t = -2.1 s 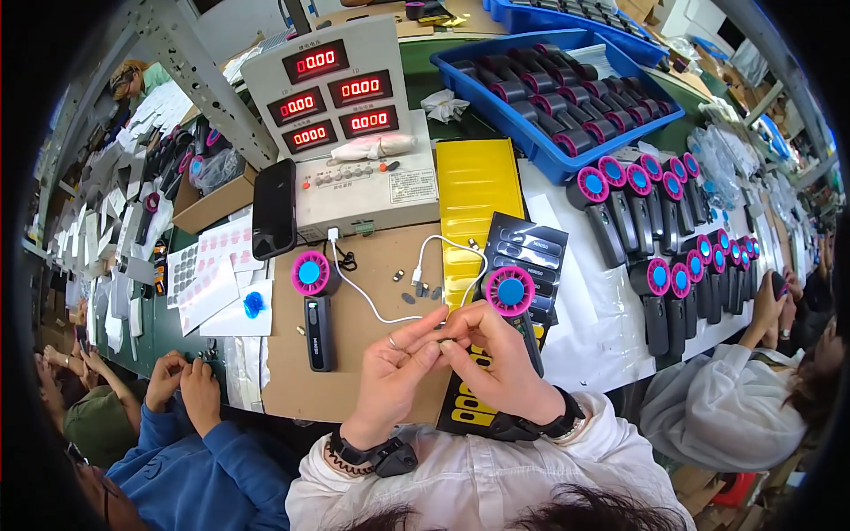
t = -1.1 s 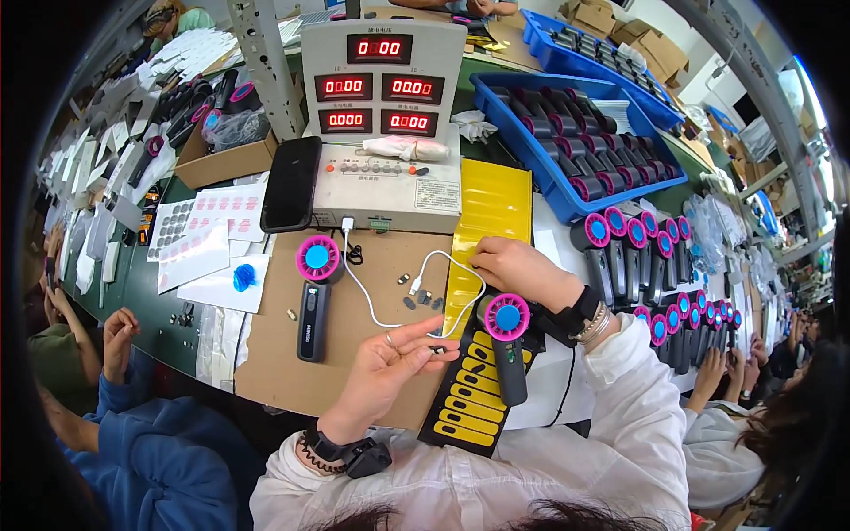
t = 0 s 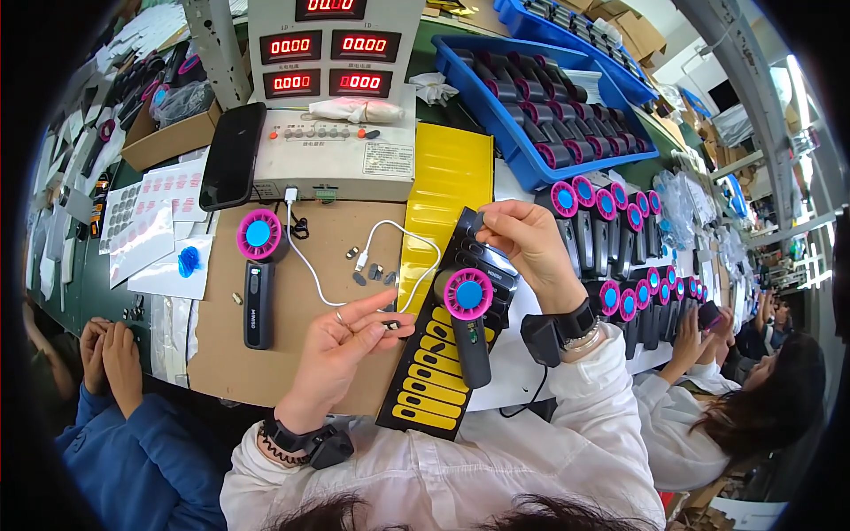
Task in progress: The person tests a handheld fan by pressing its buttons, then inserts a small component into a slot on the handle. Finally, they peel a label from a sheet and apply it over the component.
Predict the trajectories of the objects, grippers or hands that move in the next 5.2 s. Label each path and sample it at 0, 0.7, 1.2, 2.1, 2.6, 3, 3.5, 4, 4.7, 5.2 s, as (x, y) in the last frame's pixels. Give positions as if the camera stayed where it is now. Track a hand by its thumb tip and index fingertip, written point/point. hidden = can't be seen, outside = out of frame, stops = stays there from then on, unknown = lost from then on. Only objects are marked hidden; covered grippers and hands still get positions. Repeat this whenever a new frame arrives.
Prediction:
gray handheld fan with pink and blue head: (469, 323) (469, 323) (469, 323) (469, 323) (469, 323) (469, 323) (469, 323) (469, 323) (461, 321) (449, 319)
small dark gray oval switch button: (392, 324) (389, 322) (387, 322) (415, 332) (456, 335) (452, 346) (477, 362) (482, 365) (483, 358) (461, 372)
small dark gray oval switch button: (478, 220) (468, 217) (397, 143) (392, 131) stops
left hand: (380, 324)/(391, 291) (375, 320)/(386, 287) (374, 323)/(387, 290) (400, 330)/(413, 287) (446, 331)/(461, 282) (449, 343)/(464, 298) (458, 373)/(471, 328) (467, 371)/(476, 362) (457, 360)/(443, 321) (455, 353)/(443, 303)
right hand: (492, 218)/(483, 211) (484, 211)/(475, 206) (414, 146)/(408, 144) (432, 340)/(424, 319) (466, 337)/(472, 326) (471, 355)/(473, 344) (482, 369)/(493, 360) (481, 372)/(491, 360) (488, 363)/(485, 360) (471, 370)/(467, 367)

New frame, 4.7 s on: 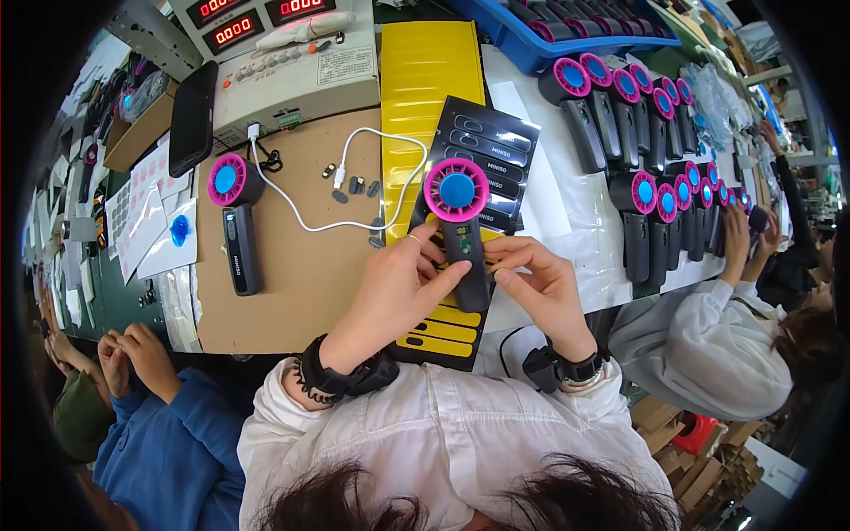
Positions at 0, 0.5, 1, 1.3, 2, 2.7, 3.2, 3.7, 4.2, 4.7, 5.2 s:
gray handheld fan with pink and blue head: (462, 228) (443, 227) (395, 201) (394, 215) (395, 204) (356, 181) (323, 195) (357, 198) (341, 194) (355, 223) (287, 256)
small dark gray oval switch button: (493, 271) (467, 290) (517, 266) (529, 281) (399, 236) (418, 223) (406, 233) (413, 244) (417, 231) (453, 232) (454, 236)
left hand: (462, 275)/(443, 232) (456, 267)/(434, 209) (414, 307)/(392, 194) (376, 324)/(380, 195) (379, 275)/(388, 198) (394, 255)/(364, 179) (390, 242)/(341, 174) (407, 248)/(356, 171) (394, 246)/(358, 182) (382, 259)/(340, 215) (288, 278)/(250, 257)
right hand: (500, 276)/(496, 273) (479, 287)/(473, 283) (533, 254)/(521, 257) (545, 271)/(537, 262) (419, 240)/(416, 233) (431, 223)/(424, 218) (425, 231)/(411, 222) (432, 252)/(408, 223) (438, 235)/(417, 216) (471, 234)/(462, 222) (468, 237)/(460, 226)

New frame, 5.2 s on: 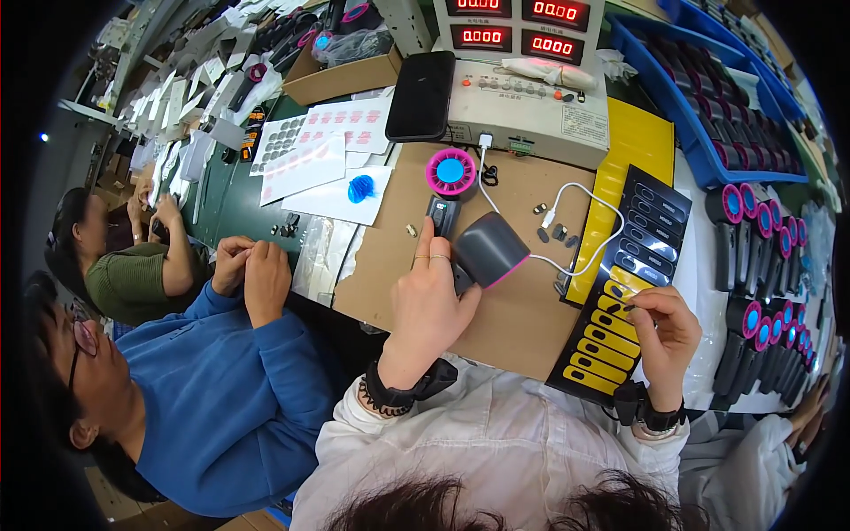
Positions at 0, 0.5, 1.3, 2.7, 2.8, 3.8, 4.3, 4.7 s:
gray handheld fan with pink and blue head: (478, 263) (487, 267) (592, 284) (590, 281) (590, 281) (593, 282) (592, 280) (589, 276)
small dark gray oval switch button: (628, 307) (626, 308) (596, 309) (590, 298) (591, 298) (598, 301) (595, 297) (590, 295)
left hand: (468, 282)/(444, 248) (469, 288)/(450, 255) (566, 339)/(596, 249) (582, 323)/(592, 241) (584, 324)/(592, 241) (589, 322)/(591, 236) (589, 321)/(593, 240) (590, 313)/(597, 242)
right hand: (637, 311)/(637, 301) (636, 311)/(636, 301) (610, 317)/(605, 304) (600, 303)/(599, 288) (602, 304)/(601, 289) (606, 304)/(606, 297) (603, 301)/(605, 294) (605, 313)/(607, 292)

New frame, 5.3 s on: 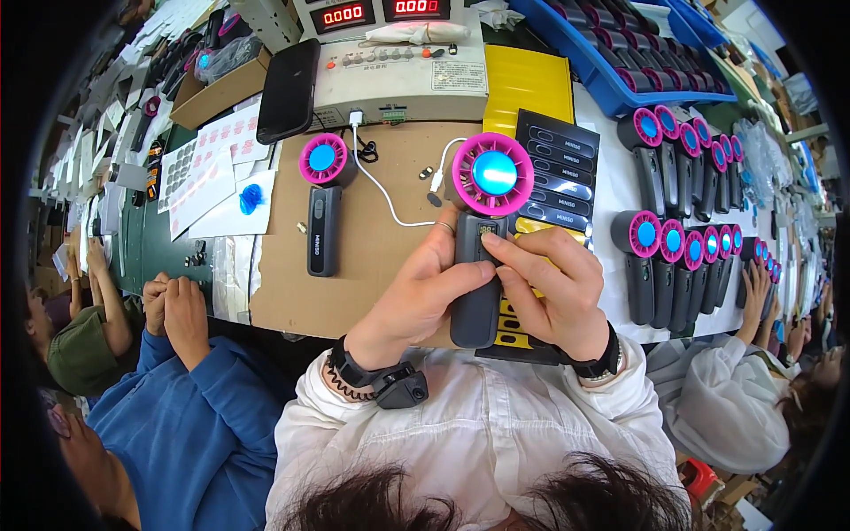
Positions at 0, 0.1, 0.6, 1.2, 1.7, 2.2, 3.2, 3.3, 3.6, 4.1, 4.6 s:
gray handheld fan with pink and blue head: (483, 231) (485, 232) (491, 231) (505, 235) (506, 235) (518, 248) (496, 246) (497, 247) (497, 229) (467, 221) (467, 225)
small dark gray oval switch button: (485, 251) (485, 248) (489, 246) (511, 254) (513, 255) (524, 277) (495, 265) (497, 265) (501, 244) (470, 238) (467, 241)
black and yellow label sheet: (545, 226) (545, 226) (545, 226) (545, 226) (545, 226) (545, 226) (545, 226) (545, 226) (542, 239) (556, 237) (554, 246)
left hand: (491, 267)/(486, 198) (486, 263)/(487, 202) (473, 242)/(506, 231) (483, 251)/(492, 202) (485, 256)/(497, 200) (501, 292)/(493, 192) (476, 236)/(501, 217) (476, 235)/(501, 219) (478, 219)/(494, 212) (442, 207)/(478, 203) (441, 206)/(474, 204)
right hand: (510, 266)/(496, 243) (515, 261)/(504, 233) (530, 237)/(558, 150) (517, 238)/(527, 149) (525, 241)/(530, 150) (545, 277)/(542, 152) (575, 257)/(589, 188) (583, 258)/(599, 196) (583, 262)/(603, 217) (577, 258)/(598, 208) (580, 269)/(603, 222)

